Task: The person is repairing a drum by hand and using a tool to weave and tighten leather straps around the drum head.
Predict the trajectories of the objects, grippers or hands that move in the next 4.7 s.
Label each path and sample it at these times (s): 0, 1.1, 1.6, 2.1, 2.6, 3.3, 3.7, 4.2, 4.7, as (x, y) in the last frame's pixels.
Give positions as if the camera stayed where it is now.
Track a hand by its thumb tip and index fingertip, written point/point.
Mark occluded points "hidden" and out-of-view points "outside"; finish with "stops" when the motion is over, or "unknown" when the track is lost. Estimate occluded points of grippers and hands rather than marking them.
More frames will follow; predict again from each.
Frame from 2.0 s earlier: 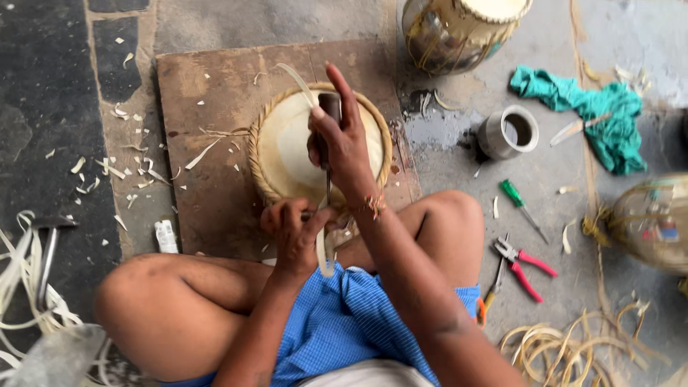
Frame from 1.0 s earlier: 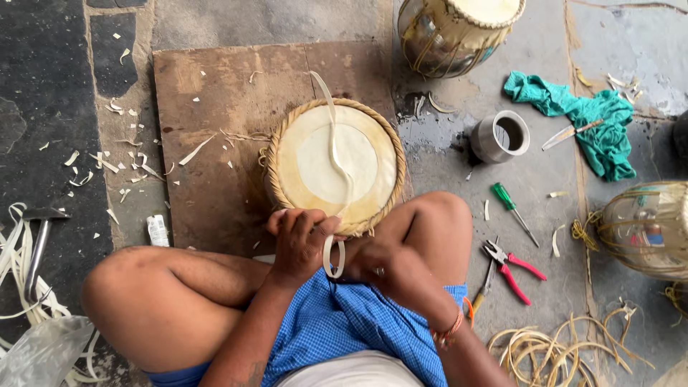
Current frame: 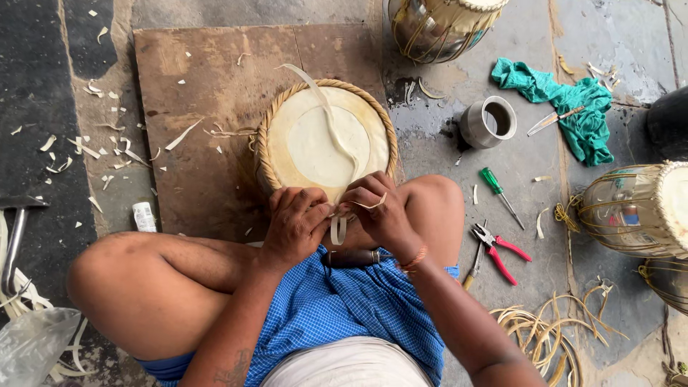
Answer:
drum with braided rim: (327, 145) (326, 138) (324, 128) (321, 154) (319, 142) (321, 141) (320, 142) stops
wooden-handled awl: (360, 258) (360, 258) (360, 258) (360, 258) (374, 227) (373, 146) (385, 183) (389, 227) (385, 243)
pale leather strap: (349, 185) (359, 207) (356, 188) (348, 168) stops
right hand: (344, 203)/(348, 200) (343, 210)/(342, 199) (348, 192)/(348, 184) (419, 159)/(422, 172) (377, 252)/(375, 213) (355, 123)/(385, 102) (380, 189)/(378, 164) (395, 251)/(374, 211) (378, 261)/(371, 221)

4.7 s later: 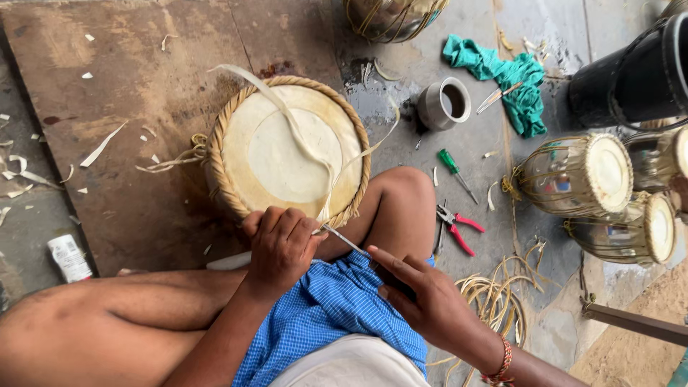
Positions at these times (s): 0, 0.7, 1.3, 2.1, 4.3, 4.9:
drum with braided rim: (288, 154) (284, 152) (266, 146) (262, 138) hidden hidden
wooden-handled awl: (382, 269) (366, 266) (324, 259) (320, 258) hidden hidden
pale leather strap: (329, 181) (329, 181) (296, 148) (277, 143) hidden hidden
laced metal drum with yellow cord: (573, 175) (573, 175) (573, 175) (573, 175) outside outside
left hand: (324, 237)/(316, 228) (324, 230)/(316, 224) (316, 178)/(302, 174) (288, 180)/(276, 171) unknown
right hand: (378, 292)/(367, 249) (367, 285)/(359, 241) (325, 277)/(320, 241) (328, 272)/(307, 239) (516, 19)/(507, 23) (481, 90)/(483, 99)

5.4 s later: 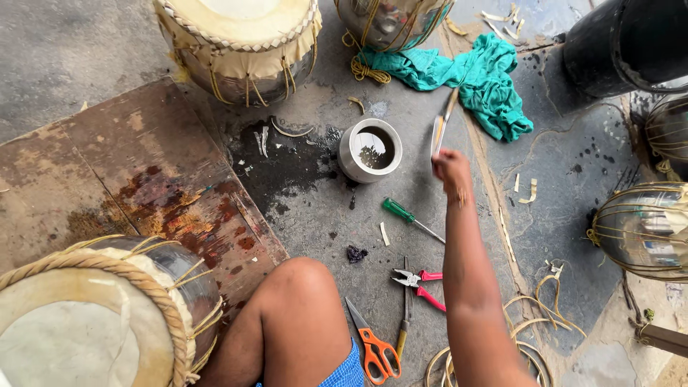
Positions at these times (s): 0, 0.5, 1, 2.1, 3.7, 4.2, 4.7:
drum with braided rim: (107, 320) (101, 292) (128, 298) (122, 287) stops
pale leather strap: (125, 317) (99, 340) (123, 320) outside hidden hidden (102, 374)
laced metal drum with wide skin collar: (242, 45) (242, 45) (242, 45) (242, 45) outside outside outside
slim pointed metal tool: (444, 120) (399, 275) (413, 295) stops
left hand: (134, 348)/(119, 349) (135, 350)/(129, 345) (153, 334)/(138, 339) outside unknown
right hand: (432, 154)/(433, 154) (414, 304)/(418, 289) outside outside outside (279, 105)/(276, 102) outside

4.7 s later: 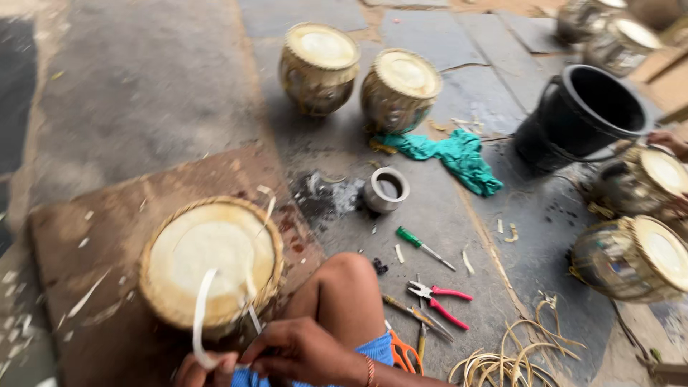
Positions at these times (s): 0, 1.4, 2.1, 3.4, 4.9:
drum with braided rim: (212, 264) (212, 264) (199, 271) (223, 263) (228, 266)
wooden-handled awl: (258, 328) (268, 381) (265, 377) outside outside
pale leather strap: (201, 314) (210, 288) (217, 283) (240, 291) (256, 329)
left hand: (227, 356)/(229, 354) (225, 308)/(215, 321) (235, 312)/(227, 318) (237, 324)/(237, 315) (246, 333)/(233, 314)
right hand: (261, 368)/(255, 361) outside/(246, 354) outside/(253, 353) (266, 334)/(258, 317) (280, 346)/(288, 337)

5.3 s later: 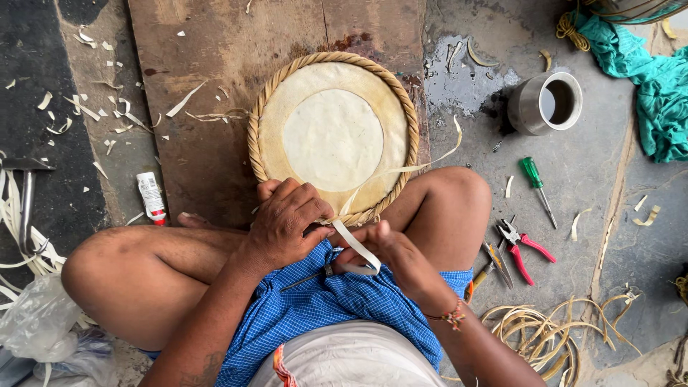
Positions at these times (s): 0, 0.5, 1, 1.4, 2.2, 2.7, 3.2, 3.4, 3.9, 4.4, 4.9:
drum with braided rim: (333, 138) (338, 142) (336, 143) (339, 138) (298, 140) (301, 135) (301, 145) (308, 140) (310, 136) (309, 138) (303, 133)
wooden-handled awl: (331, 269) (331, 269) (331, 269) (331, 269) (331, 269) (351, 262) (446, 225) (388, 204) (363, 189) (384, 260) (379, 282)
left hand: (333, 232)/(328, 214) (335, 234)/(331, 214) (329, 222)/(328, 211) (332, 223)/(331, 210) (321, 230)/(316, 224) (323, 228)/(319, 215) (325, 233)/(318, 222) (326, 229)/(320, 218) (327, 225)/(318, 214) (325, 224)/(320, 213) (327, 220)/(325, 210)
right hand: (381, 227)/(345, 244) (373, 266)/(366, 248) (351, 270)/(348, 258) (326, 255)/(320, 244) (344, 247)/(344, 215) (378, 276)/(376, 254) (486, 214)/(516, 162) (422, 204)/(444, 160) (369, 194)/(356, 164) (387, 294)/(387, 261) (372, 307)/(367, 258)

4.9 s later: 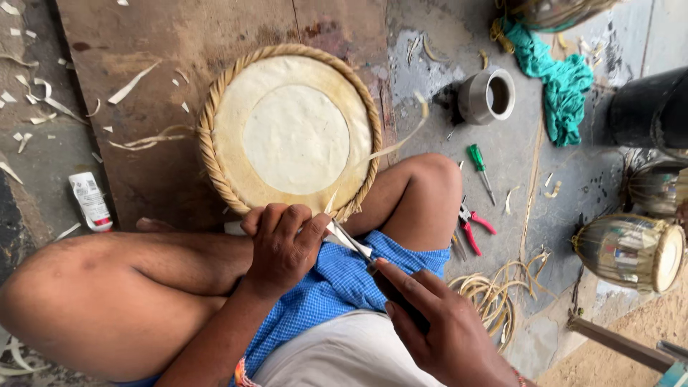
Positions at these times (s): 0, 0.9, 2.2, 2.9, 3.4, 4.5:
drum with braided rim: (290, 134) (274, 129) (272, 134) stops
wooden-handled awl: (387, 282) (361, 283) (352, 285) (352, 285) (339, 272) (343, 267)
pale leather strap: (342, 234) (342, 234) (383, 246) (375, 258) (325, 241) (328, 247)
left hand: (330, 224)/(330, 215) (319, 222)/(319, 219) (352, 210)/(361, 206) (398, 291)/(378, 295) (319, 225)/(305, 232) (334, 228)/(316, 226)
right hand: (390, 307)/(382, 261) (376, 297)/(357, 261) (416, 289)/(397, 285) (389, 289)/(384, 251) (350, 324)/(350, 267) (358, 310)/(344, 274)

